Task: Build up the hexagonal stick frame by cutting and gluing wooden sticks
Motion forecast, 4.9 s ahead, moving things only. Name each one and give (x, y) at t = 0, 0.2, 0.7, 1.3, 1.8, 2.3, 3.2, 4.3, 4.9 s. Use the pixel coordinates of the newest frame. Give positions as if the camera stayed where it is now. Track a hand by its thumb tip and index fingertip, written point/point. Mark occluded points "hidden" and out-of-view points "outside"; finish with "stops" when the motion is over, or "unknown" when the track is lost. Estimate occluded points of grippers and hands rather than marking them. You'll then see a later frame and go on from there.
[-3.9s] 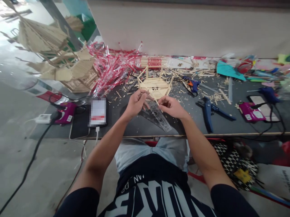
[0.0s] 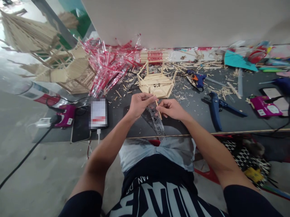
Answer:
clear plastic ruler: (156, 119) (156, 120) (155, 117) (154, 113) (154, 111) (151, 110) (149, 109) (150, 111) (147, 108)
thin wooden stick: (158, 108) (159, 108) (156, 106) (152, 102) (151, 100) (150, 98) (149, 98) (149, 98) (164, 103)
left hand: (160, 98)/(154, 98) (159, 98)/(154, 99) (152, 91)/(149, 94) (145, 87)/(142, 89) (145, 86)/(143, 89) (145, 86)/(142, 88) (144, 85)/(141, 87) (143, 86)/(140, 88) (129, 89)/(126, 85)
right hand: (154, 110)/(160, 112) (154, 110)/(160, 112) (157, 110)/(159, 112) (156, 109)/(156, 109) (154, 107)/(154, 108) (153, 105)/(152, 106) (153, 104)/(152, 106) (152, 104)/(151, 106) (173, 108)/(171, 110)

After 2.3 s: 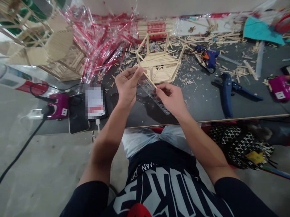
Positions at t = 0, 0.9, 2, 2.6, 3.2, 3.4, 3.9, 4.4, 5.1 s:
clear plastic ruler: (153, 96) (151, 95) (151, 98) (148, 94) (134, 88) stops
thin wooden stick: (151, 82) (151, 82) (150, 81) (168, 88) (166, 90) (165, 91) (164, 90) (164, 91) (167, 89)
left hand: (145, 66)/(141, 70) (144, 65)/(140, 69) (143, 65)/(139, 69) (125, 70)/(122, 65) (159, 92)/(160, 92) (159, 92)/(159, 92) (159, 92)/(158, 93) (160, 91)/(158, 92) (158, 90)/(160, 89)
right hand: (154, 90)/(154, 92) (155, 89)/(154, 92) (154, 89)/(153, 92) (178, 93)/(175, 96) (169, 93)/(164, 96) (168, 92)/(163, 96) (166, 92)/(162, 97) (166, 93)/(162, 97) (171, 91)/(165, 88)

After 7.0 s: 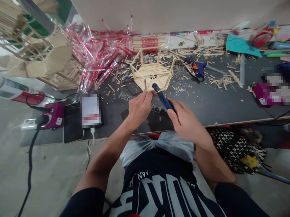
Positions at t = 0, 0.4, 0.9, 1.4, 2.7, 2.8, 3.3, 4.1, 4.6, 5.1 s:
thin wooden stick: (154, 93) (152, 93) (155, 92) (154, 93) (155, 93) (155, 92) (153, 90) (148, 72) (162, 74) (161, 75)
dark blue hand cutters: (164, 99) (162, 101) (164, 99) (163, 100) (164, 98) (164, 98) (169, 91) (197, 93) (204, 90) (204, 90)
left hand: (153, 94)/(154, 94) (152, 94)/(152, 100) (149, 95)/(155, 94) (148, 95)/(155, 96) (148, 96)/(155, 94) (148, 96)/(155, 94) (146, 93)/(152, 91) (144, 73)/(145, 76) (156, 77)/(156, 80) (162, 78)/(158, 81)
right hand: (168, 109)/(165, 99) (163, 113)/(166, 99) (167, 111)/(164, 100) (164, 112)/(164, 99) (166, 106)/(170, 115) (166, 106)/(170, 115) (172, 100)/(175, 112) (196, 99)/(206, 92) (189, 73)/(185, 72) (162, 76)/(163, 78)

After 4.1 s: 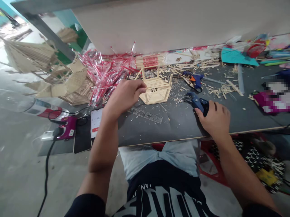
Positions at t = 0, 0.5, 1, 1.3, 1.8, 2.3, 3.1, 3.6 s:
thin wooden stick: (149, 88) (162, 88) (161, 89) stops
left hand: (145, 89)/(146, 92) (157, 90)/(157, 93) (161, 92)/(159, 94) (158, 91)/(155, 95) (156, 93)/(154, 96) stops
right hand: (197, 108)/(207, 101) (185, 87)/(182, 85) (162, 91)/(163, 91) (162, 90)/(164, 91) (163, 90)/(164, 90) (160, 93)/(164, 90) (160, 92)/(164, 91) (160, 91)/(163, 91)

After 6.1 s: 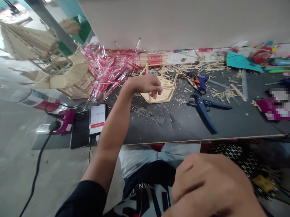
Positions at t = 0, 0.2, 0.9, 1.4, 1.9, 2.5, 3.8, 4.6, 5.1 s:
thin wooden stick: (164, 89) (165, 88) (164, 84) (163, 78) (165, 78) (166, 80) (165, 77) (161, 69) (161, 66)
blue glue gun with orange trigger: (202, 81) (202, 81) (203, 79) (209, 72) (199, 75) (192, 76) (195, 74) (189, 75) (190, 75)
left hand: (162, 92)/(159, 97) (161, 93)/(161, 97) (159, 87)/(160, 87) (159, 80)/(160, 79) (160, 82)/(161, 81) (161, 85)/(161, 84) (161, 84)/(160, 83) (164, 74)/(161, 71) (166, 69)/(160, 68)
right hand: outside/(150, 208) (187, 104)/(188, 88) (196, 88)/(205, 84) (200, 81)/(210, 74) (185, 81)/(191, 79) (184, 85)/(187, 80) (183, 83)/(190, 76) (179, 85)/(184, 78) (179, 86)/(185, 80)

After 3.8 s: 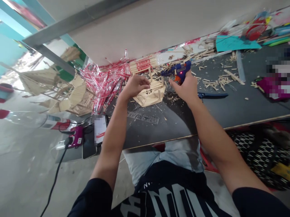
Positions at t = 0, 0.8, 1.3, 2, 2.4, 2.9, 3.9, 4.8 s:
thin wooden stick: (151, 81) (146, 75) (145, 72) (144, 74) (143, 74) (143, 74) (143, 73) (156, 88)
blue glue gun with orange trigger: (180, 71) (174, 73) (176, 73) (176, 74) (175, 74) (176, 74) (182, 70) (186, 77)
left hand: (150, 88)/(149, 87) (149, 79)/(147, 77) (149, 74)/(145, 74) (148, 75)/(144, 76) (145, 74)/(141, 75) (146, 73)/(141, 76) (148, 75)/(143, 77) (149, 93)/(152, 90)
right hand: (170, 82)/(176, 74) (167, 85)/(171, 77) (168, 86)/(172, 79) (170, 86)/(172, 81) (170, 86)/(172, 83) (172, 85)/(172, 82) (172, 82)/(178, 80) (181, 85)/(186, 78)

